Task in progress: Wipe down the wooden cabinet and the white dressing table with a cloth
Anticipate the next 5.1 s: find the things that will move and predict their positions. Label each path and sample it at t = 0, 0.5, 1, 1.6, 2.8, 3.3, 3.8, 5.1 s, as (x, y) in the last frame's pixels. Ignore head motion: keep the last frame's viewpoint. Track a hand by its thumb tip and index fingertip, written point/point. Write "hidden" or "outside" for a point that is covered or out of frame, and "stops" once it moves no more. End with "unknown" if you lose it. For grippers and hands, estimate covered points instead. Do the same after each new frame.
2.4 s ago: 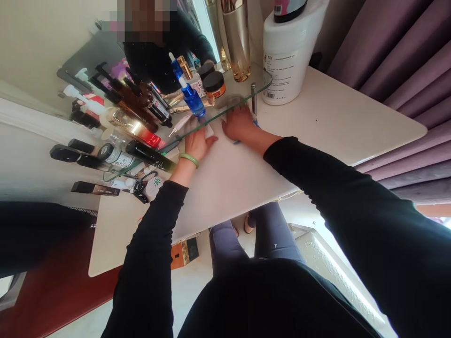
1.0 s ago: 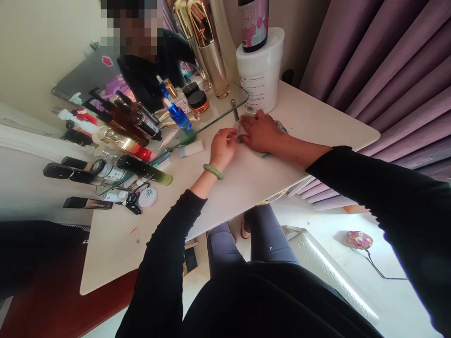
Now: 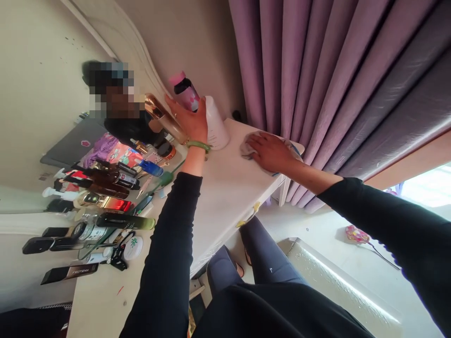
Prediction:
grey cleaning cloth: (252, 148) (253, 148) (250, 143) (248, 140) (251, 158) (251, 159) (242, 153) hidden
pink-capped dark bottle: hidden hidden hidden (245, 146) (202, 166) stops
large white plastic tub: (215, 125) (215, 125) (215, 125) (215, 125) (215, 125) (211, 123) (209, 92) (209, 103)
right hand: (251, 152)/(247, 142) (253, 147)/(246, 143) (240, 119)/(235, 120) (243, 125)/(238, 119) (233, 169)/(224, 161) (239, 159)/(229, 156) (218, 162)/(208, 161) unknown

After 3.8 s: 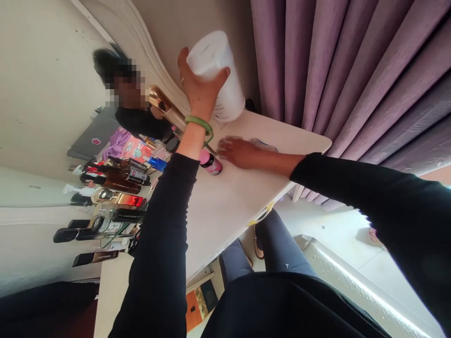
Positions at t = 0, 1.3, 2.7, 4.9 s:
grey cleaning cloth: (255, 146) hidden (317, 150) (269, 189)
pink-capped dark bottle: (210, 161) (210, 161) (214, 164) (230, 146)
large white plastic tub: (218, 77) (218, 90) (227, 109) (227, 109)
left hand: (221, 72)/(191, 49) (223, 85)/(195, 60) (214, 164)/(214, 146) unknown

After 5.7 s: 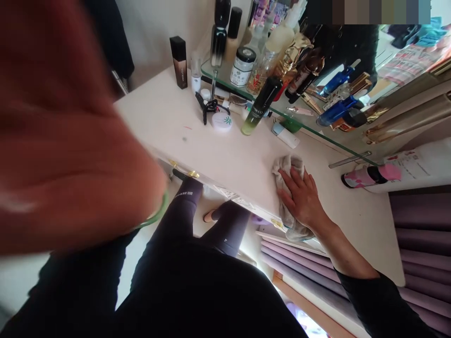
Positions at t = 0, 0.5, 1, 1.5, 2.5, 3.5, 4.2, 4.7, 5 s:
grey cleaning cloth: (290, 192) (250, 171) (237, 162) (214, 159) (205, 161) (247, 138) (169, 12) (183, 82) (182, 97)
clear bottle with glossy black square cap: (220, 33) (220, 33) (220, 33) (220, 33) (220, 33) (223, 56) (193, 64) (168, 70) (162, 75)
right hand: (277, 187)/(276, 168) (236, 168)/(236, 150) (229, 174)/(223, 155) (216, 170)/(206, 160) (215, 144)/(206, 153) (261, 116)/(252, 143) outside/(184, 20) (199, 54)/(205, 83) (194, 67)/(201, 104)

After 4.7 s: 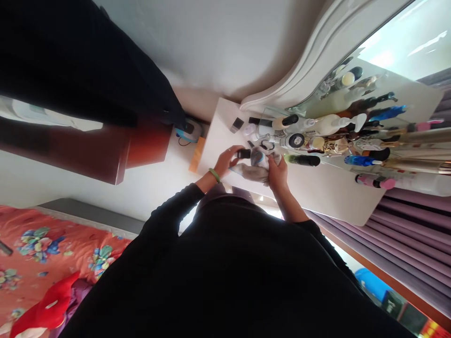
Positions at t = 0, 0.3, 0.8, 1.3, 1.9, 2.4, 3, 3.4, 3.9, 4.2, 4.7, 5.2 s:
grey cleaning cloth: (256, 166) (257, 176) (254, 179) (253, 178) (241, 149) (246, 167) (250, 179) (251, 178) (258, 178) (266, 176) (273, 153) (272, 143)
clear bottle with glossy black square cap: (242, 154) (221, 130) (240, 110) (246, 108) stops
brown square bottle with black cap: (237, 125) (237, 125) (237, 125) (237, 125) (238, 145) (233, 145) (239, 119) (242, 116) (247, 115) stops
beige foundation bottle with round black cap: (285, 122) (285, 122) (285, 122) (285, 122) (285, 122) (285, 122) (285, 122) (285, 122) (285, 122) (284, 122) (291, 128) (281, 135)
left hand: (242, 157)/(244, 149) (224, 132)/(222, 125) (241, 115)/(241, 109) (231, 118)/(236, 110) (240, 153)/(241, 149) (232, 150)/(237, 141) (239, 127)/(239, 115) (240, 125)/(240, 113) (278, 130)/(278, 115) (278, 130)/(280, 121) (278, 136)/(282, 129) (262, 154)/(263, 148)
right hand: (268, 153)/(266, 155) (265, 162)/(264, 166) (260, 168)/(259, 172) (261, 165)/(259, 170) (243, 150)/(247, 141) (251, 156)/(252, 160) (253, 174)/(253, 177) (254, 173)/(254, 175) (263, 171)/(262, 173) (273, 169)/(271, 171) (281, 145)/(280, 144) (277, 149)/(274, 144)

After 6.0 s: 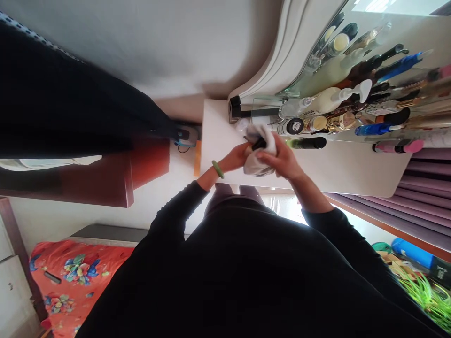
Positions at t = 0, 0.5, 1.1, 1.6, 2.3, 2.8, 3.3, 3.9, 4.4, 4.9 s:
grey cleaning cloth: (259, 152) (248, 164) (260, 171) (264, 147) (250, 122) (259, 111) (261, 116) (257, 134) (274, 170) (292, 167)
beige foundation bottle with round black cap: (258, 144) (241, 147) (230, 130) (233, 126) stops
left hand: (259, 159)/(255, 154) (242, 154)/(239, 150) (230, 137)/(231, 128) (236, 130)/(228, 121) (242, 126)/(230, 114) (246, 125)/(232, 111) (246, 125)/(231, 110) (245, 124)/(229, 109) (252, 138)/(239, 121) (290, 137)/(289, 119)
right hand: (260, 147)/(261, 136) (244, 160)/(249, 159) (259, 167)/(264, 167) (262, 149)/(268, 139) (243, 128)/(244, 121) (252, 125)/(253, 107) (256, 132)/(253, 116) (260, 152)/(253, 134) (291, 165)/(287, 161) (314, 164)/(310, 165)

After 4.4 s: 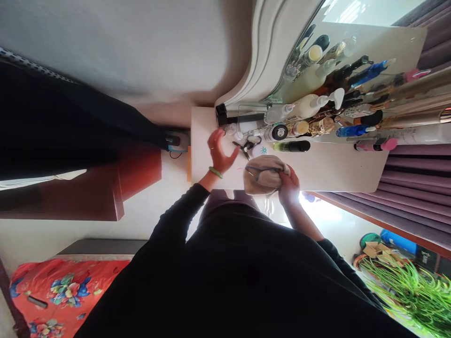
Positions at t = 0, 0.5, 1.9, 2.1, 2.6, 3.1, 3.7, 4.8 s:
grey cleaning cloth: (264, 175) (281, 171) (297, 170) (285, 175) (279, 179) (281, 180) (291, 163) (286, 180)
white-labelled jar with black lid: (278, 133) (278, 132) (261, 137) (258, 119) (260, 106) stops
glass bottle with pale yellow lid: (299, 128) (299, 128) (299, 128) (299, 128) (299, 128) (299, 128) (280, 154) (246, 103)
left hand: (240, 144)/(226, 128) (277, 141)/(275, 124) (259, 144)/(259, 127) (263, 120)/(256, 111) (258, 117)/(255, 96) (290, 140)/(288, 121) (277, 158)/(285, 145) (252, 108)/(239, 101)
right hand: (279, 169)/(276, 164) (301, 168)/(297, 168) (320, 153)/(319, 155) (302, 160)/(305, 158) (295, 165)/(295, 164) (298, 166)/(297, 168) (295, 155)/(301, 146) (300, 170)/(301, 172)

